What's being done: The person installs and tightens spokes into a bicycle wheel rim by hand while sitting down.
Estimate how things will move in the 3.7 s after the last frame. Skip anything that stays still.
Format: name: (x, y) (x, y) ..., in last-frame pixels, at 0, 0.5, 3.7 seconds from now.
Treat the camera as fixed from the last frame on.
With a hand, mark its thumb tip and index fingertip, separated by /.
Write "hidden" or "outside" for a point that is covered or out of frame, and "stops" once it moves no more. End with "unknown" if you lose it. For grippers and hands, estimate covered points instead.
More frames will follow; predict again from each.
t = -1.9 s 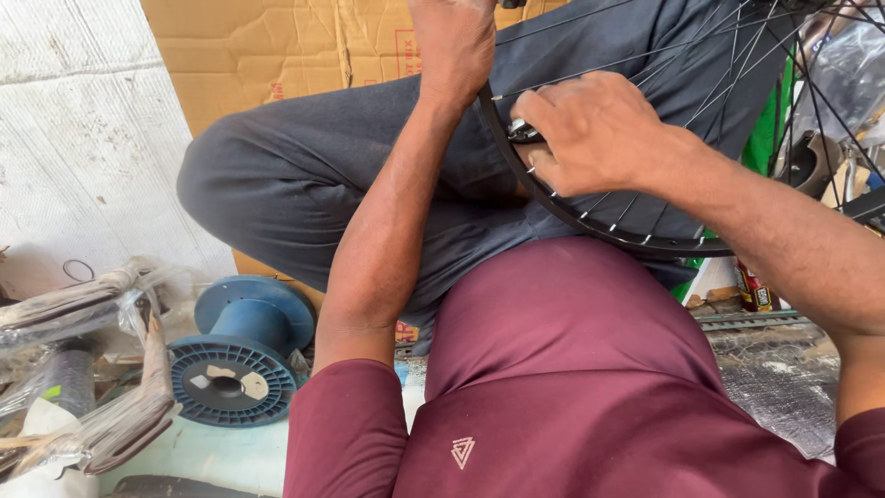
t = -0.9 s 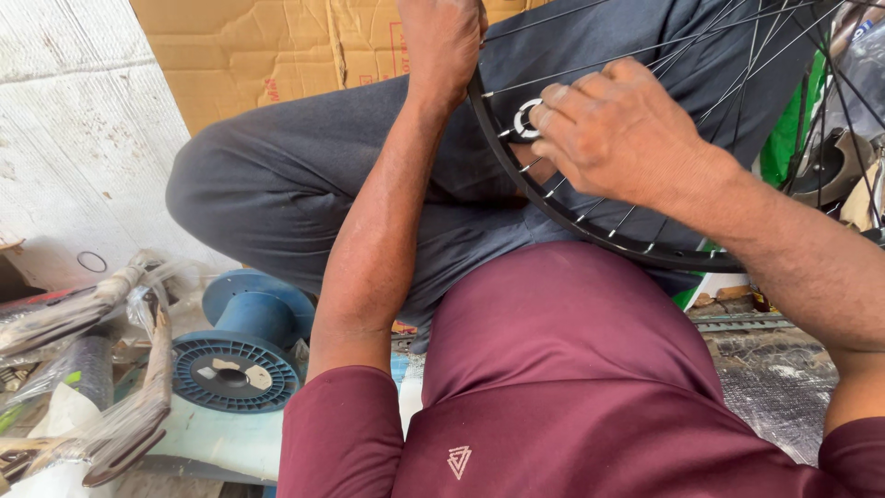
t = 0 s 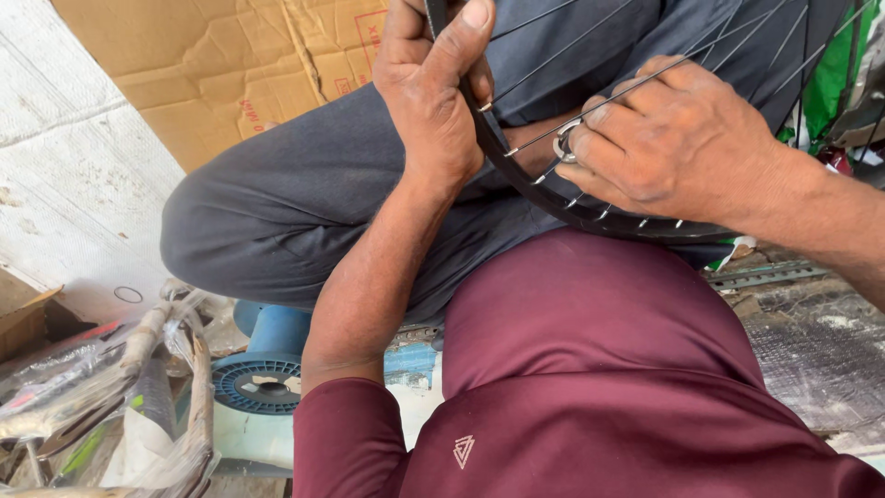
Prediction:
black spoked bicycle wheel: (705, 83) (720, 69) (781, 29)
round silver spoke wrench: (573, 142) (548, 141) (527, 118)
left hand: (479, 10)/(467, 23) outside/(464, 27) outside
right hand: (563, 162)/(587, 135) (543, 150)/(562, 131) (537, 142)/(506, 97)

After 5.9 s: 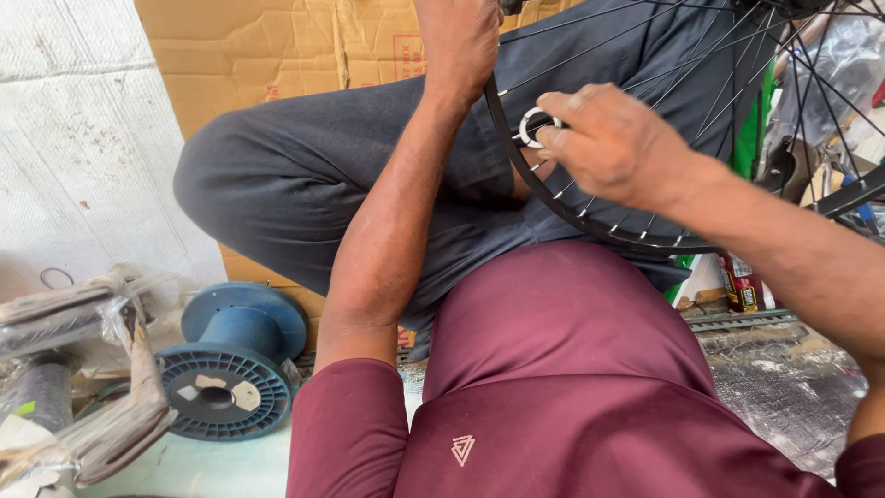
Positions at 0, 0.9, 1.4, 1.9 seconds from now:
round silver spoke wrench: (539, 127) (561, 121) (534, 135) (553, 123)
right hand: (553, 151)/(548, 133) (568, 128)/(567, 114) (526, 112)/(535, 111) (568, 145)/(563, 128)

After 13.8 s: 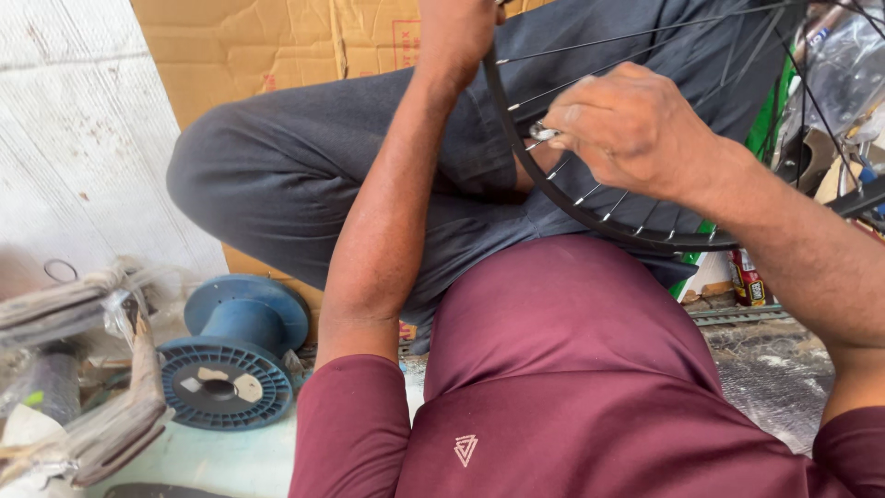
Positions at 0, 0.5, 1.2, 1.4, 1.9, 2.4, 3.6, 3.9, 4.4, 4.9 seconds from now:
black spoked bicycle wheel: (722, 102) (719, 97) (729, 88) (732, 92) (733, 86) (724, 91) (726, 93) (725, 89) (725, 99) (711, 103)
round silver spoke wrench: (545, 131) (530, 109) (532, 105) (525, 119) (531, 106) (531, 108) (529, 112) (539, 106) (527, 126) (521, 122)
left hand: outside/(498, 6) outside outside outside outside outside outside outside outside outside/(488, 10)
right hand: (563, 140)/(555, 125) (548, 110)/(537, 96) (531, 123)/(530, 101) (520, 93)/(527, 85) (540, 125)/(528, 85) (537, 134)/(535, 122) (538, 125)/(525, 80) (547, 124)/(546, 107) (520, 107)/(533, 99) (527, 145)/(518, 103)

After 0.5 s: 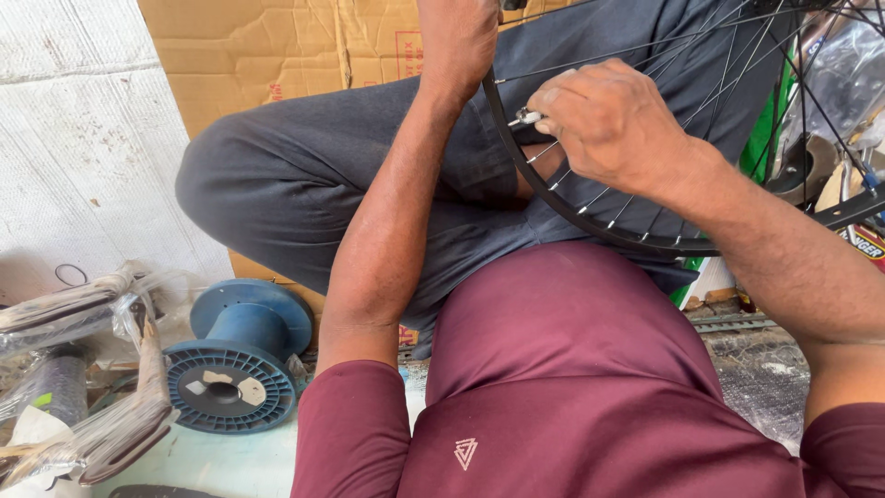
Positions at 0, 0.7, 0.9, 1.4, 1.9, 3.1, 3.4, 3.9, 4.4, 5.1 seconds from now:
black spoked bicycle wheel: (719, 105) (729, 97) (731, 101) (732, 95) (723, 99) (724, 102) (724, 98) (724, 108) (710, 111) (697, 115)
left hand: outside/(497, 9) outside/(504, 2) outside outside outside/(494, 2) outside/(492, 7) outside/(496, 4) outside/(486, 9) outside/(489, 21) outside/(479, 37)
right hand: (549, 119)/(538, 106) (532, 132)/(530, 110) (521, 103)/(527, 95) (541, 133)/(529, 95) (537, 143)/(536, 131) (538, 134)/(525, 90) (547, 133)/(546, 116) (521, 116)/(533, 108) (528, 153)/(519, 111) (554, 129)/(536, 115)

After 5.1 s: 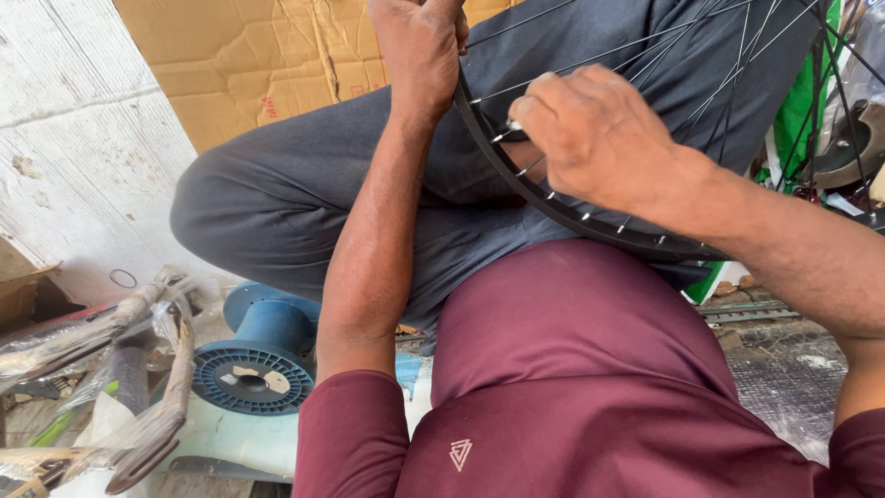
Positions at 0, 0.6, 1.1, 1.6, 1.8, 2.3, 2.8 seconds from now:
black spoked bicycle wheel: (708, 100) (718, 93) (730, 86) (719, 98) (719, 97) (717, 104) (710, 112)
round silver spoke wrench: (516, 125) (520, 124) (524, 123) (530, 128) (520, 129) (519, 147) (534, 145)
left hand: outside/(461, 29) outside/(469, 17) outside/(481, 7) outside/(468, 20) outside/(469, 18) outside/(468, 29) (465, 1)/(475, 36)
right hand: (542, 127)/(521, 114) (505, 136)/(520, 124) (555, 121)/(531, 102) (552, 129)/(537, 119) (536, 146)/(519, 133) (520, 137)/(543, 134) (529, 157)/(547, 138)

